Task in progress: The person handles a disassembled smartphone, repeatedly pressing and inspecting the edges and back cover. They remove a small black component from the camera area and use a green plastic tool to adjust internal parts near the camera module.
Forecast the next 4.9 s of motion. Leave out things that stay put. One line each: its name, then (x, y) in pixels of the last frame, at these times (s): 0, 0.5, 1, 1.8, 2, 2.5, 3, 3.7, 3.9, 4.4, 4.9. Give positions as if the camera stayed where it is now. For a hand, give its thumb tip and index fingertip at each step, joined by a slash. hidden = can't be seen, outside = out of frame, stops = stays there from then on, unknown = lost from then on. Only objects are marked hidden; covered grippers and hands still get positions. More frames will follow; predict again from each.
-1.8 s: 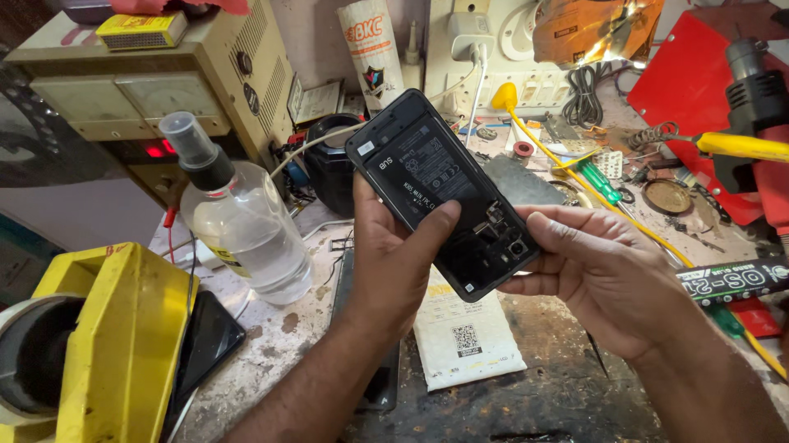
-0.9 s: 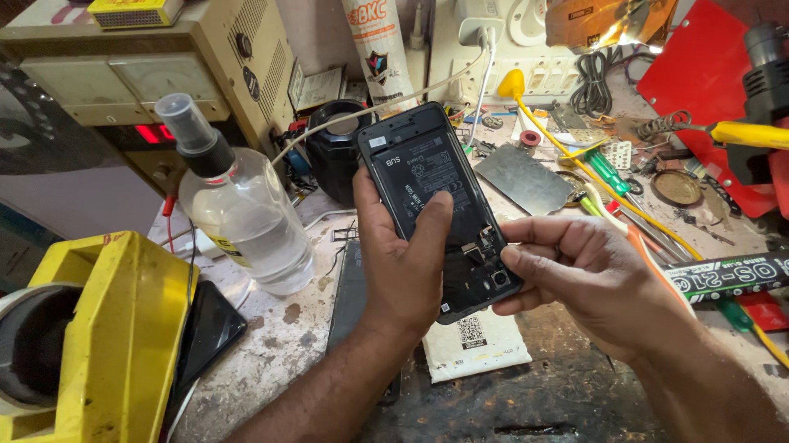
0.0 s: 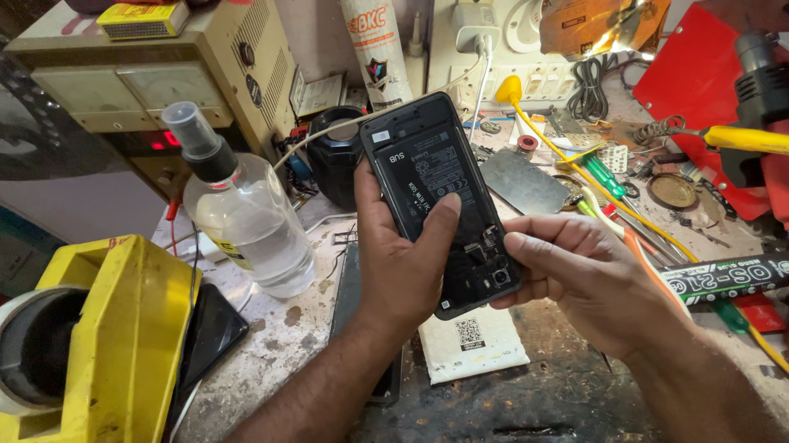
left hand: (451, 199)/(407, 147) (451, 195)/(402, 145) (465, 226)/(403, 143) (478, 233)/(427, 156) (476, 231)/(422, 155) (489, 230)/(422, 163) (482, 230)/(422, 163) (448, 222)/(409, 152) (456, 225)/(407, 153) (474, 238)/(414, 159) (482, 243)/(423, 162)
right hand: (520, 234)/(488, 232) (521, 240)/(485, 232) (515, 241)/(530, 202) (536, 247)/(552, 219) (534, 243)/(546, 213) (527, 242)/(537, 221) (520, 242)/(531, 208) (527, 243)/(544, 207) (526, 241)/(541, 211) (512, 238)/(524, 208) (504, 247)/(513, 213)

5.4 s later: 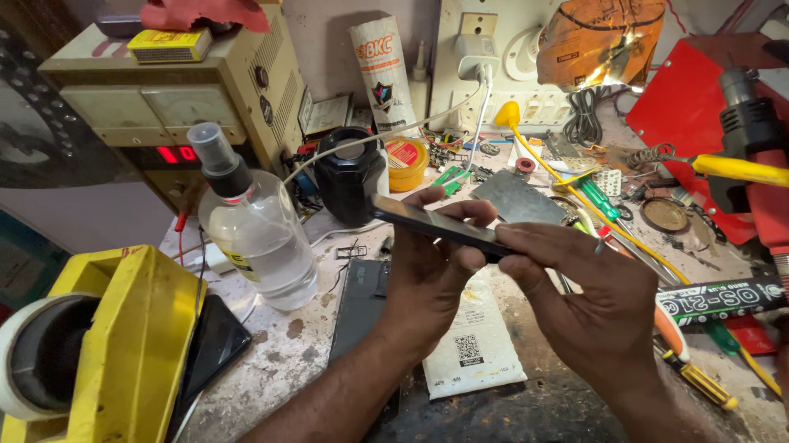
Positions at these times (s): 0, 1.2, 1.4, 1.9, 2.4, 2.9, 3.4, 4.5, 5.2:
black smartphone with exposed internals: (454, 229) (522, 248) (527, 249) (518, 246) (506, 249) (494, 240) (522, 249) (520, 282) (543, 205)
left hand: (479, 255)/(442, 190) (493, 262)/(504, 232) (481, 260)/(503, 229) (478, 253)/(493, 225) (472, 259)/(500, 230) (492, 253)/(514, 235) (484, 259)/(516, 232) (541, 320)/(500, 277) (474, 236)/(450, 166)
right hand: (504, 260)/(508, 226) (583, 263)/(586, 220) (579, 263)/(572, 239) (569, 269)/(569, 238) (536, 280)/(542, 251) (525, 283)/(540, 248) (568, 267)/(579, 239) (547, 306)/(548, 270) (652, 197)/(651, 188)

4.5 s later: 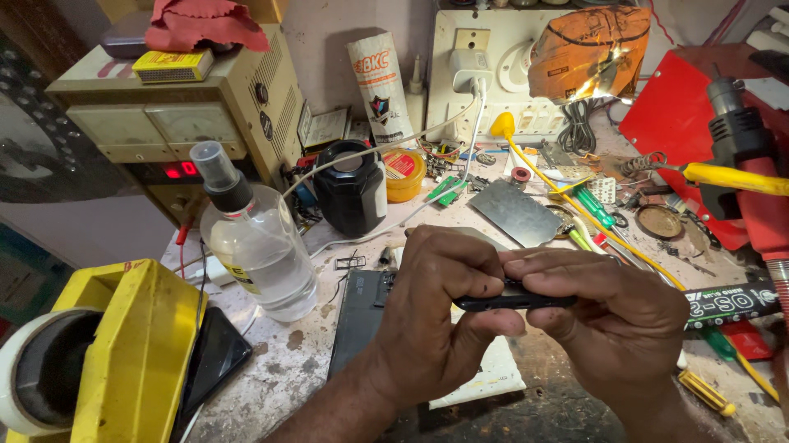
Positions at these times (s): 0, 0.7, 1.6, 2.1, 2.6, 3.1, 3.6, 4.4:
black smartphone with exposed internals: (508, 290) (531, 217) (512, 268) (530, 318) (499, 338) (489, 342) (489, 347) (472, 343)
white packet with QR code: (475, 345) (475, 345) (475, 345) (491, 358) (480, 349) (461, 349) stops
left hand: (527, 327)/(488, 286) (464, 247)/(442, 180) (407, 206)/(427, 204) (478, 375)/(432, 292) (443, 352)/(444, 282) (438, 356)/(448, 270) (443, 306)/(444, 288) (414, 310)/(452, 293)
right hand: (535, 314)/(535, 279) (635, 208)/(634, 199) (606, 275)/(586, 236) (595, 356)/(578, 309) (538, 373)/(536, 320) (477, 342)/(473, 310) (462, 292)/(458, 278) (472, 335)/(457, 323)

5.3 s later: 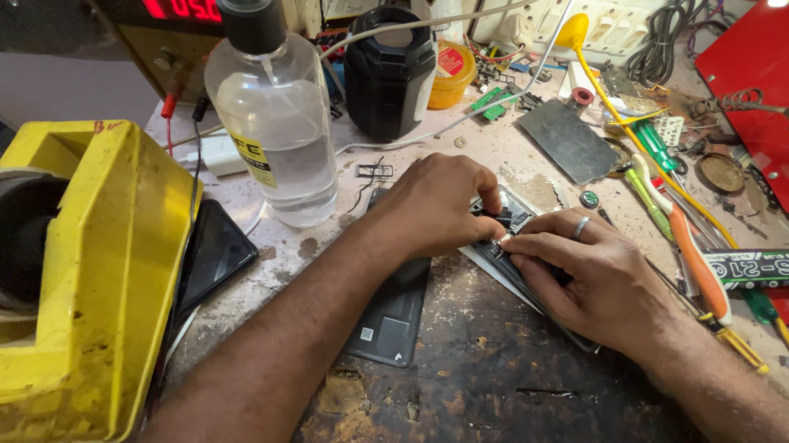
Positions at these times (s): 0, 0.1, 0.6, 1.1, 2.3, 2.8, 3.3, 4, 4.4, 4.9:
black smartphone with exposed internals: (533, 268) (532, 269) (530, 270) (527, 266) (551, 277) (555, 263) stops
small black camera cover: (427, 213) (427, 213) (427, 213) (427, 213) (427, 213) (427, 213) hidden hidden (544, 180) (499, 175)
left hand: (498, 238)/(491, 214) (497, 238)/(490, 214) (491, 236)/(485, 216) (487, 226)/(484, 211) (465, 241)/(510, 236) (480, 95)/(510, 83) (496, 120)/(497, 107) (393, 287)/(393, 182) (532, 181)/(513, 159) (499, 142)/(509, 140)
right hand: (519, 263)/(506, 244) (517, 268)/(506, 249) (526, 259)/(507, 246) (525, 259)/(500, 234) (586, 269)/(541, 242) (496, 257)/(495, 228) (421, 243)/(427, 217) (444, 206)/(444, 191) (580, 169)/(557, 159) (639, 173)/(636, 172)

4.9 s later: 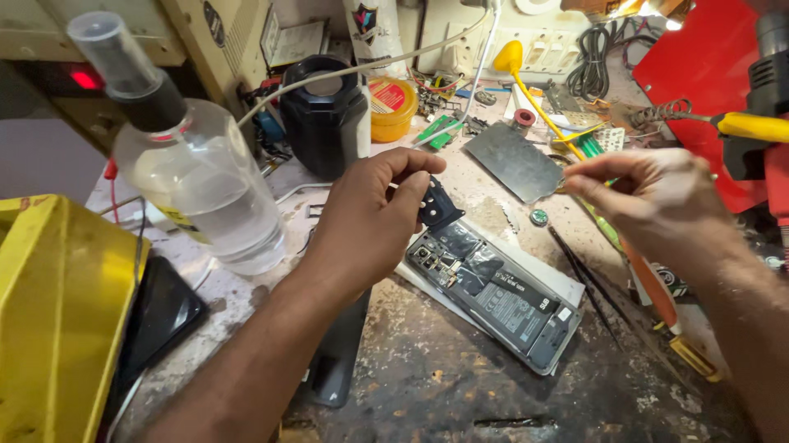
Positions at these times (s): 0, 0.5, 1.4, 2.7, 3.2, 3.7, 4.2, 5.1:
small black camera cover: (436, 206) (434, 192) (439, 251) (433, 257) (431, 256) (427, 207) (421, 192) (435, 200)
left hand: (427, 177)/(440, 172) (432, 191)/(433, 155) (424, 233)/(426, 230) (419, 269)/(439, 228) (429, 286)/(435, 237) (419, 190)/(418, 184) (411, 169)/(414, 164) (426, 187)/(428, 167)
right hand: (579, 188)/(579, 185) (533, 212)/(531, 194) (471, 261)/(459, 243) (480, 250)/(468, 227) (484, 256)/(474, 234) (489, 246)/(469, 229) (477, 267)/(446, 241) (570, 201)/(570, 191)

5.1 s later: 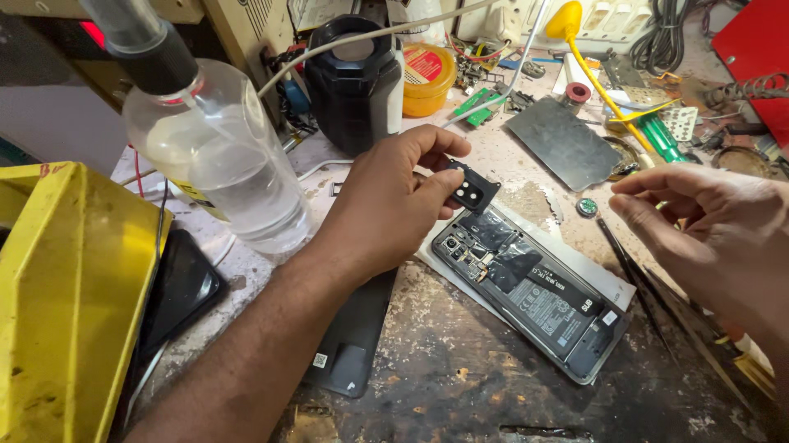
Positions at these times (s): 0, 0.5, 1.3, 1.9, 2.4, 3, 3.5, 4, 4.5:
small black camera cover: (471, 190) (472, 201) (458, 176) (462, 162) (445, 164) (442, 173) (437, 183) (432, 180) (497, 230)
light green precision screwdriver: (651, 208) (651, 208) (651, 208) (651, 208) (651, 208) (656, 184) (639, 168) (611, 179) (653, 161)
left hand: (460, 175)/(464, 152) (453, 187)/(471, 174) (451, 168)/(461, 153) (452, 174)/(462, 149) (451, 177)/(463, 131) (453, 185)/(448, 156) (456, 191)/(451, 169) (479, 174)/(441, 188) (557, 269)/(542, 215)
right hand: (622, 198)/(623, 187) (653, 229)/(652, 230) (577, 211)/(583, 214) (605, 219)/(601, 216) (694, 191)/(702, 180) (648, 208)/(662, 208) (603, 199)/(657, 125) (580, 206)/(629, 136) (611, 181)/(715, 78)

